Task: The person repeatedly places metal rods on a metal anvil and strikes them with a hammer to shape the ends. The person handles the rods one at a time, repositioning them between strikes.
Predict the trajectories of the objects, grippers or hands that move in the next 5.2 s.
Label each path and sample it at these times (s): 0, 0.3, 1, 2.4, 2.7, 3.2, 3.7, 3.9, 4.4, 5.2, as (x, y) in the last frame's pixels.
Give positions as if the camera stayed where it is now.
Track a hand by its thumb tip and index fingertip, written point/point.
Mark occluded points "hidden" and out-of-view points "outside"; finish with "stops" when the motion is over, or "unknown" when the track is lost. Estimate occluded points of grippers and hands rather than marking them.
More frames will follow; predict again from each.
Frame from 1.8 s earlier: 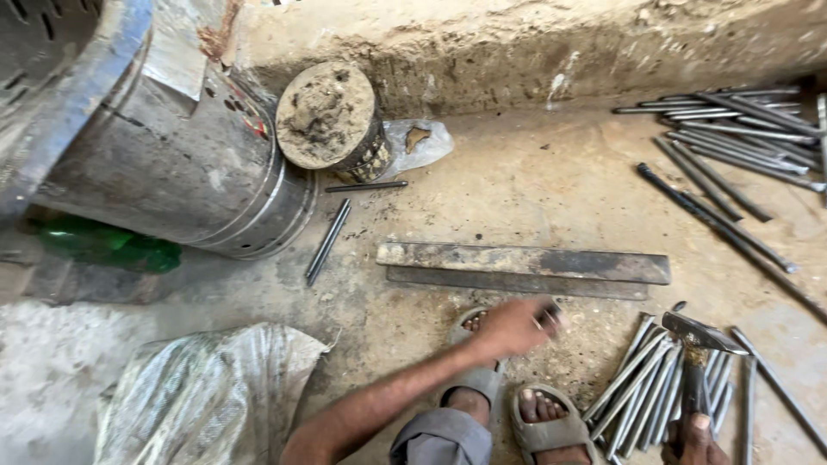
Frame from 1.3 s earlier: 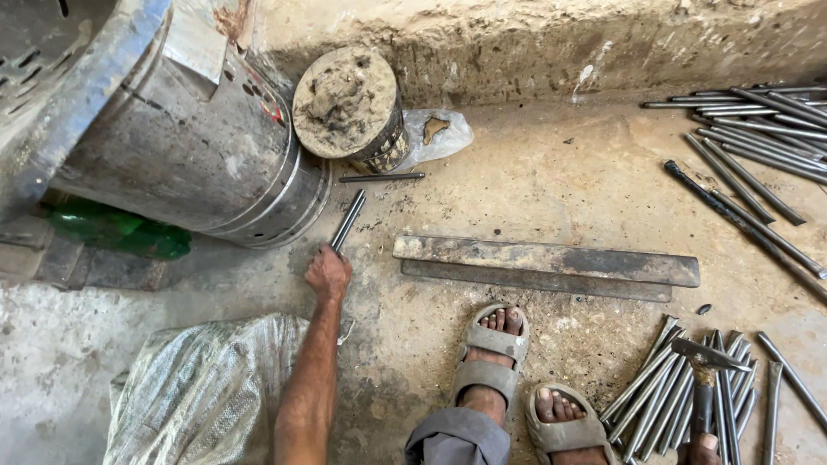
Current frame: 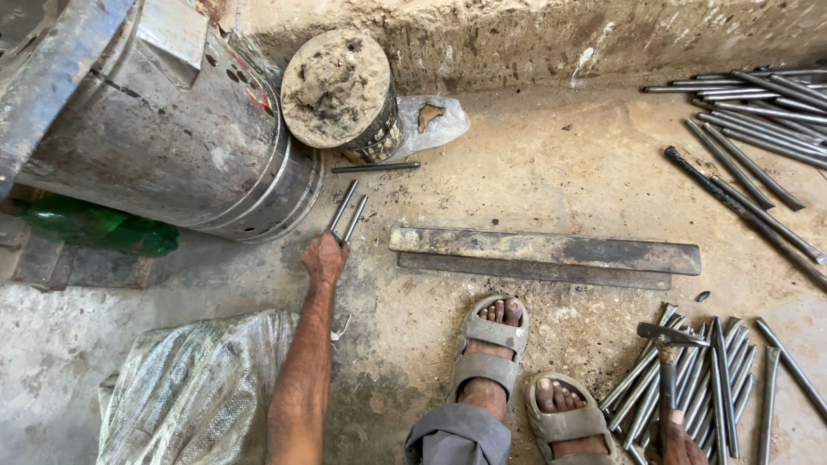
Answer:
hammer: (668, 375) (664, 373) (643, 327) (602, 289) (655, 292) (684, 303) (598, 290) (627, 274) (614, 276) (680, 259)
short steel rod: (349, 232) (355, 239) (529, 263) (526, 277) (529, 275) (534, 275) (524, 274) (531, 269) (527, 267) (518, 263)
left hand: (351, 241)/(334, 237) (363, 244)/(345, 251) (541, 267)/(540, 267) (506, 294)/(497, 282) (498, 300)/(492, 286) (505, 301)/(498, 280) (500, 290)/(493, 278) (500, 286)/(494, 283) (500, 283)/(497, 278) (496, 280)/(486, 268)
right hand: (679, 403)/(653, 412) (669, 409)/(650, 411) (658, 378)/(635, 396) (615, 325)/(608, 329) (654, 335)/(646, 336) (673, 344)/(652, 364) (611, 327)/(607, 342) (647, 328)/(632, 324) (621, 314)/(609, 314) (678, 312)/(652, 323)

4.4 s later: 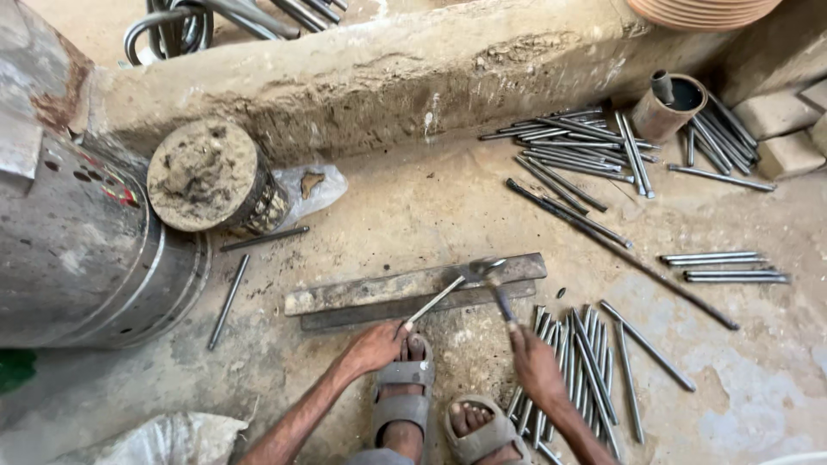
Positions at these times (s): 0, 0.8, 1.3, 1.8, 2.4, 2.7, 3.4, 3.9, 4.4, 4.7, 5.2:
hammer: (499, 296) (537, 270) (524, 296) (490, 293) (515, 296) (524, 278) (498, 302) (520, 306) (494, 306) (531, 271) (521, 289)
short steel rod: (428, 305) (419, 303) (427, 305) (409, 291) (422, 302) (422, 303) (425, 302) stops
left hand: (408, 326)/(407, 321) (404, 323)/(395, 314) (410, 322)/(398, 309) (392, 315)/(385, 308) (399, 325)/(393, 320) (395, 324)/(390, 320) (391, 331)/(392, 318) (397, 329)/(395, 323) stops
right hand: (510, 328)/(504, 331) (545, 315)/(533, 330) (537, 337)/(530, 358) (507, 323)/(510, 325) (529, 330)/(524, 343) (535, 328)/(525, 331) (507, 324)/(512, 324) (531, 332)/(531, 325) (507, 327)/(502, 336) (548, 326)/(534, 341) (537, 336)/(527, 351)

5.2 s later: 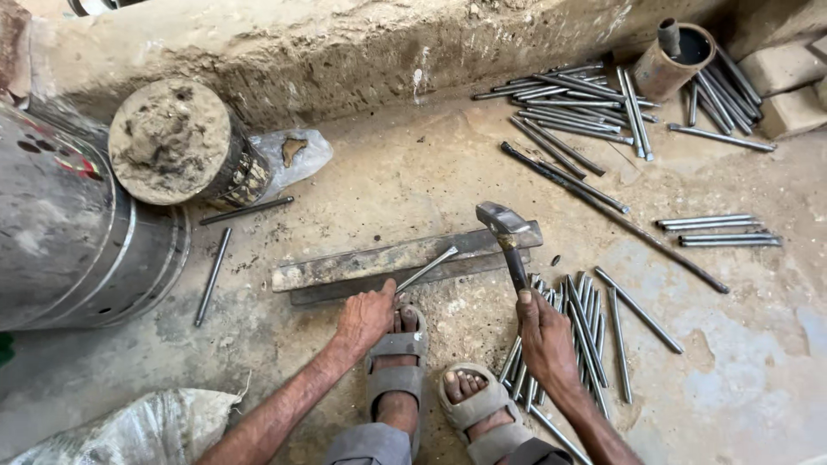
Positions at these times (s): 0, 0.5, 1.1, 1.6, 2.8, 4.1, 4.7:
hammer: (512, 256) (513, 255) (521, 266) (494, 272) (517, 272) (494, 257) (534, 240)
short steel rod: (419, 274) (415, 275) (419, 270) (417, 271) (412, 316) (425, 261) (423, 263)
left hand: (389, 300)/(384, 295) (392, 298)/(382, 293) (398, 288)/(388, 284) (395, 289)/(386, 292) (400, 323)/(394, 326) (405, 277)/(386, 282) (391, 277)/(385, 283)
right hand: (527, 302)/(517, 316) (525, 295)/(515, 318) (535, 307)/(524, 334) (506, 297)/(513, 314) (534, 303)/(529, 313) (511, 284)/(514, 307) (557, 290)/(545, 313)

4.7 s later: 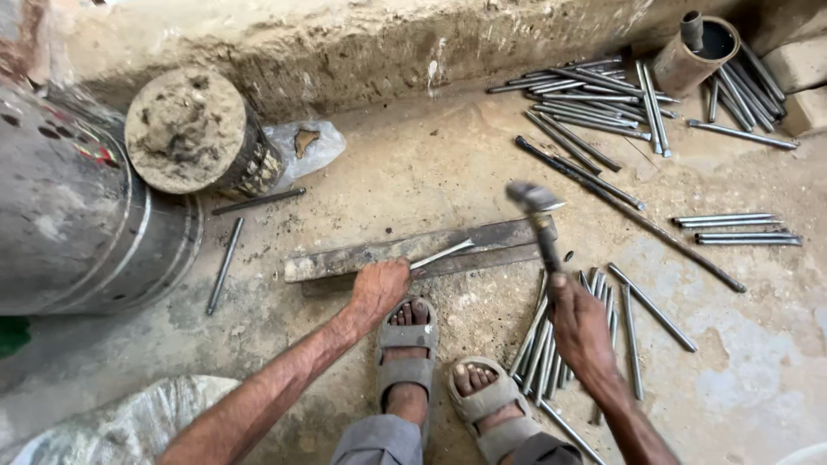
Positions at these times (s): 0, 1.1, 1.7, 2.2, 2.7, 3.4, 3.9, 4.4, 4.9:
hammer: (544, 238) (516, 273) (511, 277) (513, 277) (517, 277) (538, 260) (546, 257) (531, 261) (547, 260)
short steel rod: (432, 258) (439, 318) (445, 283) (456, 281) (459, 274) (456, 266) stops
left hand: (400, 272)/(393, 277) (428, 327)/(424, 333) (431, 311)/(438, 314) (442, 295)/(459, 305) (435, 300)/(431, 291) (426, 295)/(421, 286) stops
right hand: (566, 288)/(554, 310) (531, 308)/(524, 327) (522, 312)/(522, 310) (523, 312)/(515, 335) (528, 312)/(539, 307) (555, 311)/(541, 321) (564, 299)/(551, 317) (549, 303)/(538, 323) (557, 301)/(546, 313)

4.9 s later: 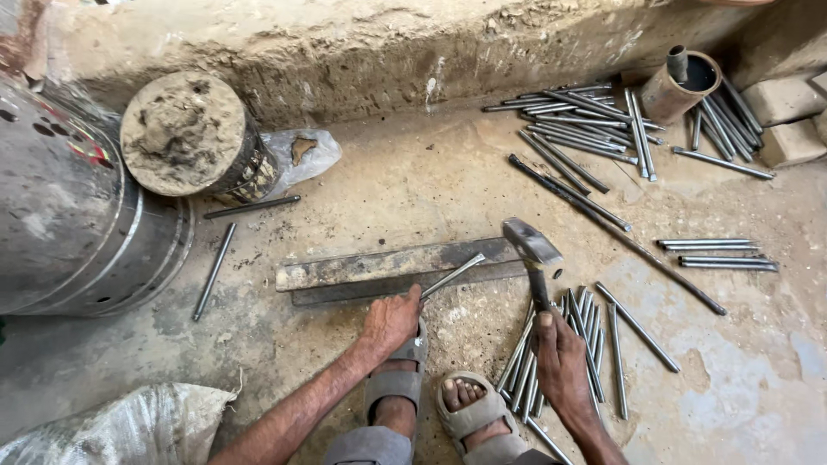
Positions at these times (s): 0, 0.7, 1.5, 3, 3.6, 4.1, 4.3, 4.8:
hammer: (536, 276) (526, 297) (502, 282) (587, 306) (568, 314) (560, 314) (550, 321) (547, 307)
short steel rod: (446, 279) (447, 280) (437, 276) (499, 319) (486, 318) stops
short steel rod: (215, 271) (215, 271) (215, 271) (215, 271) (215, 271) (214, 267) (219, 268) (270, 280)
left hand: (415, 305)/(409, 299) (419, 298)/(409, 297) (415, 293)/(408, 289) (481, 359)/(480, 345) (257, 257)/(244, 255) (209, 297)/(188, 286) (209, 302)/(189, 295) (245, 315)/(263, 327)
right hand: (544, 317)/(534, 329) (541, 335)/(532, 361) (515, 309)/(518, 305) (585, 342)/(566, 359) (566, 329)/(554, 347) (561, 334)/(551, 353) (559, 349)/(548, 368) (561, 347)/(548, 367)

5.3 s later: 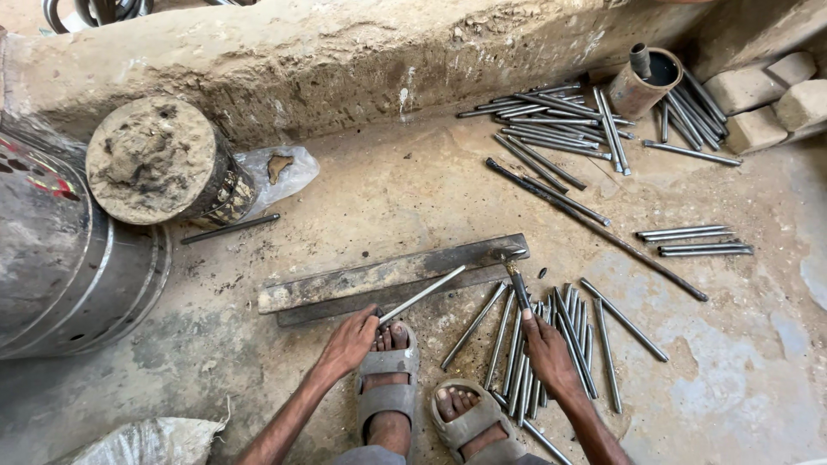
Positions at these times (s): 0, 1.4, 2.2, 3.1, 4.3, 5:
hammer: (519, 285) (573, 267) (591, 244) (499, 294) (506, 273) (504, 273)
short steel rod: (417, 297) (424, 300) (418, 293) (415, 289) (409, 284) (407, 282)
left hand: (371, 319)/(369, 306) (394, 329)/(388, 314) (392, 324)/(382, 312) (387, 313)/(380, 303) stops
right hand: (531, 319)/(528, 328) (572, 322)/(554, 328) (583, 295)/(562, 312) (513, 329)/(505, 339) (516, 310)/(505, 324) (515, 309)/(516, 325)

